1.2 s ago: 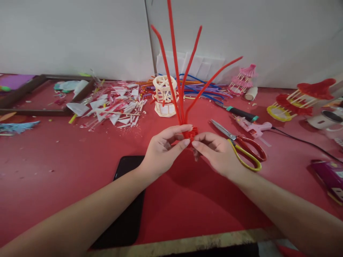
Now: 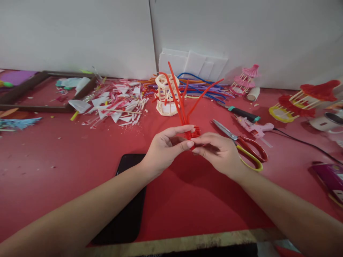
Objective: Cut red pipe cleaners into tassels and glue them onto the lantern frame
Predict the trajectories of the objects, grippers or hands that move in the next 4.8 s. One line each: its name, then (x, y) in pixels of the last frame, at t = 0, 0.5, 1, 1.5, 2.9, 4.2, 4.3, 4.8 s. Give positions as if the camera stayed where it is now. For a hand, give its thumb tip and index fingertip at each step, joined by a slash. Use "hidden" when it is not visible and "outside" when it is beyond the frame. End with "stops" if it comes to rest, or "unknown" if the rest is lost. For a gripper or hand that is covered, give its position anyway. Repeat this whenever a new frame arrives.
bunch of red pipe cleaners: (182, 111) (185, 107) (189, 102) (195, 113) (206, 127) (205, 126) stops
scissors with red and yellow handles: (241, 143) (241, 143) (239, 143) (254, 168) (243, 163) (242, 162) stops
left hand: (196, 144)/(194, 128) (196, 145)/(195, 128) (193, 144)/(195, 130) (196, 152)/(200, 138) (202, 166)/(207, 150) (201, 164)/(206, 148) (201, 164)/(207, 149) (200, 163)/(206, 145)
right hand: (194, 149)/(190, 144) (194, 148)/(190, 142) (249, 148)/(258, 153) (255, 182)/(261, 170) (242, 177)/(255, 170) unknown

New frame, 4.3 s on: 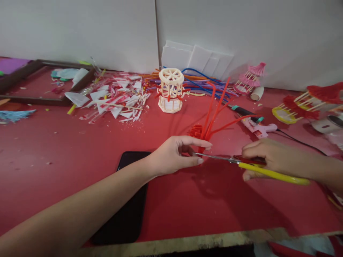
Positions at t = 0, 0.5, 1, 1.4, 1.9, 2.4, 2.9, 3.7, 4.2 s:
bunch of red pipe cleaners: (211, 124) (209, 123) (199, 100) (194, 100) (197, 104) (196, 106) (224, 124) (229, 124) (230, 111)
scissors with red and yellow handles: (245, 163) (243, 163) (237, 138) (247, 142) stops
left hand: (204, 164)/(211, 148) (203, 162)/(210, 144) (197, 148)/(205, 132) (197, 146)/(204, 128) (199, 146)/(204, 129) (196, 143)/(199, 128) (209, 164)/(219, 155) (213, 165)/(201, 153) (212, 159)/(198, 146)
right hand: (244, 179)/(257, 172) (238, 177)/(253, 167) (240, 146)/(250, 149) (199, 150)/(197, 151) (205, 152)/(206, 154) (205, 158)/(209, 159) (217, 137)/(204, 138) (213, 144)/(206, 151) (201, 140)/(204, 148)

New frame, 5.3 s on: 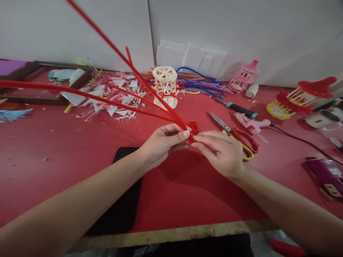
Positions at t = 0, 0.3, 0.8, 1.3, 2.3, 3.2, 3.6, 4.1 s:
bunch of red pipe cleaners: (153, 96) (158, 102) (152, 102) (154, 115) (151, 114) (175, 97) (170, 97) (182, 100)
left hand: (192, 134)/(184, 135) (193, 137)/(187, 136) (195, 140)/(190, 138) (195, 138)/(190, 138) (197, 138)/(192, 139) (193, 136)/(194, 130) (190, 132)/(189, 126) (195, 138)/(197, 130)
right hand: (196, 142)/(192, 141) (194, 144)/(192, 143) (191, 147)/(195, 142) (195, 144)/(194, 144) (194, 144)/(198, 145) (193, 143)/(197, 145) (204, 159)/(203, 162) (195, 139)/(198, 145)

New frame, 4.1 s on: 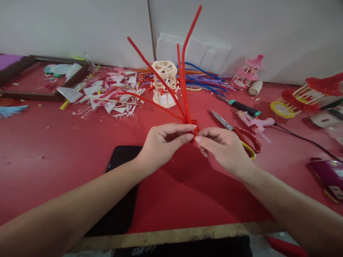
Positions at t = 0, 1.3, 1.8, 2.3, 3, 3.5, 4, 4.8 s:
bunch of red pipe cleaners: (182, 96) (183, 93) (190, 94) (197, 101) (202, 114) (205, 117) stops
scissors with red and yellow handles: (237, 133) (235, 135) (243, 137) (242, 144) (242, 159) (245, 163) (242, 164) (242, 163)
left hand: (195, 137)/(197, 129) (195, 139)/(196, 129) (194, 141)/(197, 132) (198, 148)/(201, 137) (201, 158)/(206, 145) (202, 164)/(208, 151) stops
right hand: (195, 139)/(198, 145) (237, 135)/(241, 138) (242, 141)/(252, 142) unknown

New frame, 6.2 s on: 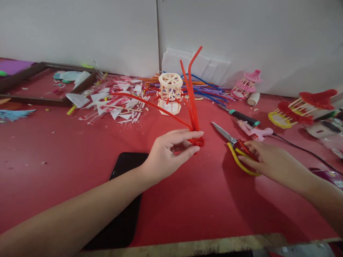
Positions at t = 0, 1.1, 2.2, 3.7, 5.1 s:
bunch of red pipe cleaners: (191, 106) (190, 113) (183, 112) (248, 136) (234, 126)
scissors with red and yellow handles: (237, 146) (248, 145) stops
left hand: (198, 149)/(202, 135) (199, 153)/(197, 137) (186, 129)/(192, 131) (198, 159)/(199, 155) (183, 139)/(183, 145)
right hand: (237, 157)/(242, 152) (193, 156)/(189, 148) (202, 141)/(194, 140) (202, 151)/(205, 155) (231, 124)/(230, 130)

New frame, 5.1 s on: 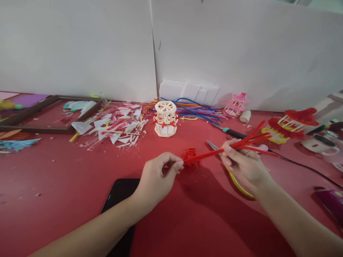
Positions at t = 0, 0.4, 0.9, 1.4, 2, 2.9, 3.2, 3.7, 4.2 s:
bunch of red pipe cleaners: (228, 148) (221, 144) (201, 135) (238, 164) (229, 161) (232, 161) stops
left hand: (180, 162)/(181, 168) (177, 157)/(175, 164) (176, 151)/(173, 158) (197, 171)/(191, 178) (201, 186)/(198, 177) (201, 190)/(200, 185) (200, 187)/(201, 183) (197, 178)/(200, 173) (195, 177)/(200, 176)
right hand: (225, 146)/(225, 151) (244, 134)/(246, 137) (225, 153)/(224, 150) (200, 173)/(197, 171) (208, 173)/(208, 176) (209, 178)/(208, 178) (210, 177)/(208, 176) (205, 169)/(205, 170) (205, 172)/(205, 172)

